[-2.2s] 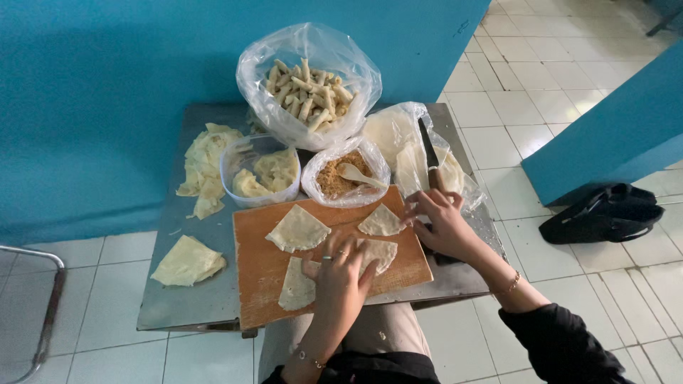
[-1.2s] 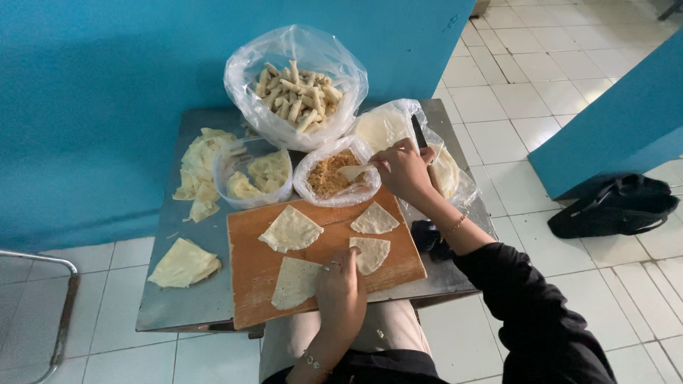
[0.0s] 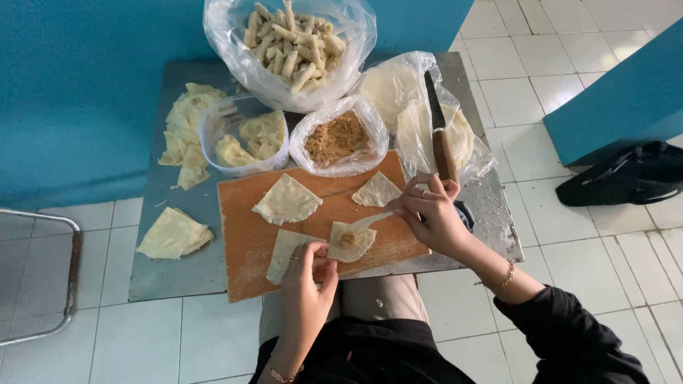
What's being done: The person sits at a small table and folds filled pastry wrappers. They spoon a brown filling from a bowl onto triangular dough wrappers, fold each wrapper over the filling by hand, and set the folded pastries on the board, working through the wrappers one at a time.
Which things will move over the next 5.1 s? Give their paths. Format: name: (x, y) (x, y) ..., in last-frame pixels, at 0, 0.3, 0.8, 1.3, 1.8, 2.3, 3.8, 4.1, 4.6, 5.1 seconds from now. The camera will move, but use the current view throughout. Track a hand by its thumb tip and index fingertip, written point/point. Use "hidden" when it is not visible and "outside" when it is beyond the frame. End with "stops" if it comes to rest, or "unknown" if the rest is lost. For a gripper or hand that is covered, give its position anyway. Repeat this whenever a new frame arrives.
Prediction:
small white plastic spoon: (366, 223) (366, 223) (379, 158) (360, 147) stops
left hand: (334, 262)/(326, 249) (335, 266)/(329, 252) (339, 263)/(331, 255) (340, 264)/(328, 254) (339, 267)/(331, 259) (340, 262)/(332, 255) (342, 253)/(338, 246) (342, 253)/(340, 243) (343, 265)/(356, 249) (341, 257)/(340, 243)
right hand: (395, 214)/(388, 209) (399, 214)/(391, 208) (422, 155)/(414, 152) (360, 244)/(337, 248) (370, 245)/(346, 248) (384, 236)/(375, 221) (357, 244)/(363, 208) (353, 243)/(354, 208) (370, 255)/(344, 214) (363, 263)/(346, 220)

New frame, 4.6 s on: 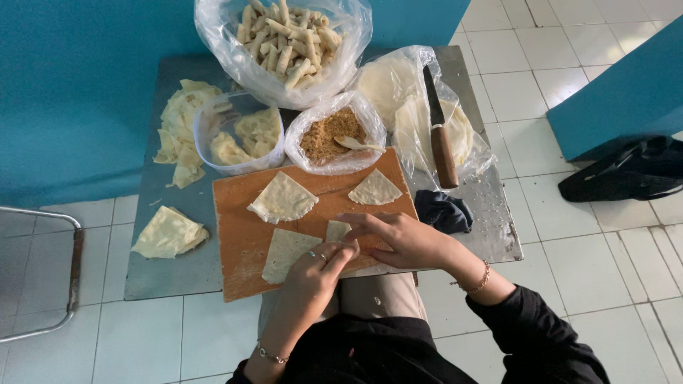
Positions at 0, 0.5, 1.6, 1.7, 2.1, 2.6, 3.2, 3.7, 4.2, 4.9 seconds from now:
left hand: (341, 263)/(353, 247) (339, 255)/(338, 241) (347, 259)/(343, 252) (347, 258)/(343, 251) (343, 253)/(340, 250) (346, 251)/(341, 247) (338, 258)/(342, 232) (339, 259)/(343, 237) (346, 248)/(338, 248) (339, 243)/(343, 238)
right hand: (368, 253)/(341, 212) (361, 261)/(343, 218) (360, 252)/(354, 232) (359, 257)/(354, 230) (353, 249)/(353, 238) (351, 242)/(347, 216) (357, 241)/(338, 216) (355, 243)/(333, 216) (359, 247)/(354, 236) (349, 242)/(347, 232)

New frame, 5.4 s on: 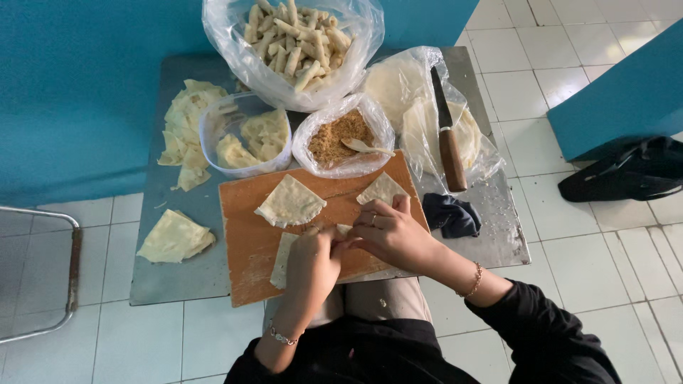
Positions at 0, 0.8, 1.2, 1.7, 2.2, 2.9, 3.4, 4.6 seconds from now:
small triangular dough wrapper: (343, 231) (341, 228) (340, 225) (339, 221) (338, 217) (344, 226) (346, 37) hidden
speckled triangular dough wrapper: (283, 259) (283, 259) (283, 259) (283, 259) (283, 259) (310, 253) stops
left hand: (344, 242)/(341, 239) (337, 244)/(341, 232) (331, 238)/(334, 224) (335, 233)/(330, 223) (334, 232)/(328, 212) (304, 258)/(300, 249) (285, 278)/(272, 274) (301, 267)/(285, 254)
right hand: (355, 250)/(352, 237) (362, 240)/(345, 228) (358, 238)/(344, 225) (355, 228)/(341, 219) (349, 221)/(340, 209) (353, 229)/(351, 217) (344, 42)/(348, 36) (393, 126)/(395, 125)

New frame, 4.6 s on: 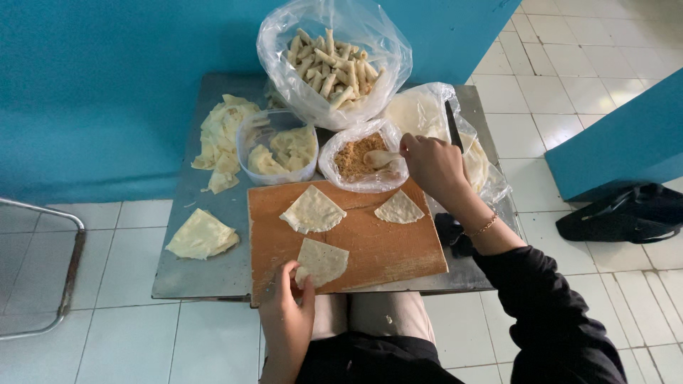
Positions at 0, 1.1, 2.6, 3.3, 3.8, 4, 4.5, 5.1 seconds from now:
small white plastic spoon: (385, 158) (346, 236) (392, 163) stops
left hand: (310, 279)/(296, 264) (302, 280)/(290, 264) (304, 286)/(288, 268) (320, 266)/(318, 247) (319, 287)/(326, 258) (325, 288)/(327, 260) (316, 275)/(313, 270) (320, 267)/(318, 260)
right hand: (406, 152)/(407, 151) (373, 222)/(370, 217) (389, 202)/(393, 189) (340, 261)/(338, 246) (333, 261)/(331, 233) (333, 262)/(330, 229) (338, 286)/(325, 238) (328, 266)/(324, 258)

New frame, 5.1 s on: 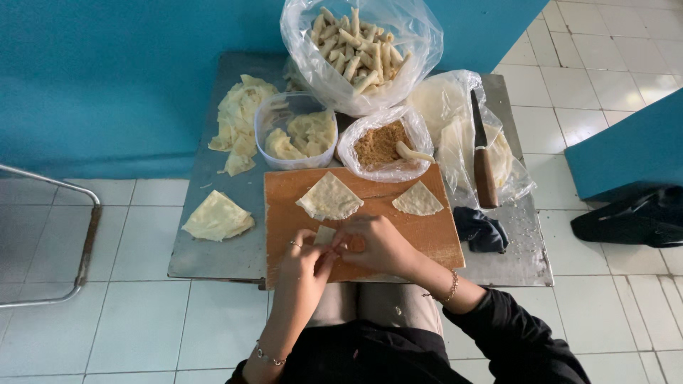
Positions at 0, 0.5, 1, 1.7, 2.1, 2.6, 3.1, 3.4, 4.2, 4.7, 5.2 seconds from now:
speckled triangular dough wrapper: (326, 239) (326, 241) (327, 240) (327, 238) (328, 238) (326, 238) (325, 237) (326, 236) (323, 233) (321, 230) (317, 224)
left hand: (331, 254)/(329, 248) (330, 250)/(320, 232) (327, 252)/(316, 248) (320, 272)/(331, 246) (328, 252)/(322, 251) (325, 257)/(323, 250) (329, 252)/(327, 246) (327, 251)/(319, 247) (318, 246)/(312, 242) (318, 246)/(313, 240) (312, 234)/(310, 225)
right hand: (340, 254)/(336, 245) (340, 251)/(335, 244) (340, 248)/(341, 236) (342, 262)/(341, 251) (348, 267)/(335, 249) (342, 254)/(334, 248) (342, 249)/(334, 245) (338, 256)/(335, 247) (345, 250)/(328, 234) (341, 248)/(324, 231) (333, 241)/(318, 221)

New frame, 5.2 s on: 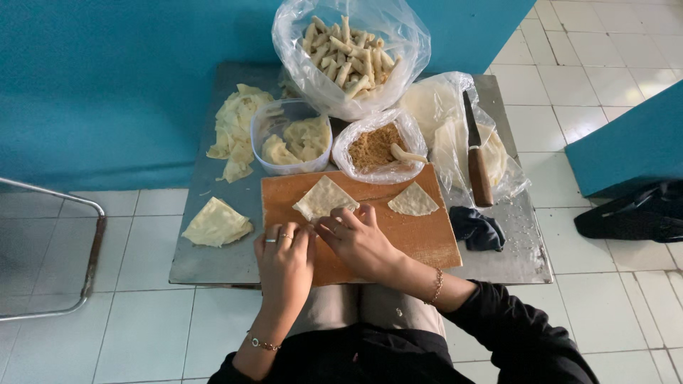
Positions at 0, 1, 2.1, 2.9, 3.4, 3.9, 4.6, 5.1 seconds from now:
small white plastic spoon: (406, 156) (406, 156) (402, 152) (392, 138) (394, 145) (359, 184) (338, 201) (334, 197)
left hand: (312, 238)/(309, 229) (290, 216)/(286, 214) (304, 205)/(297, 195) (307, 206)/(298, 192) (308, 205)/(299, 191) (308, 206)/(300, 193) (319, 217)/(313, 203) (315, 208)/(312, 194)
right hand: (333, 244)/(318, 225) (318, 227)/(313, 216) (408, 157)/(407, 146) (411, 142)/(396, 136) (413, 145)/(410, 139) (386, 181)/(378, 174) (370, 210)/(351, 194) (383, 209)/(365, 194)

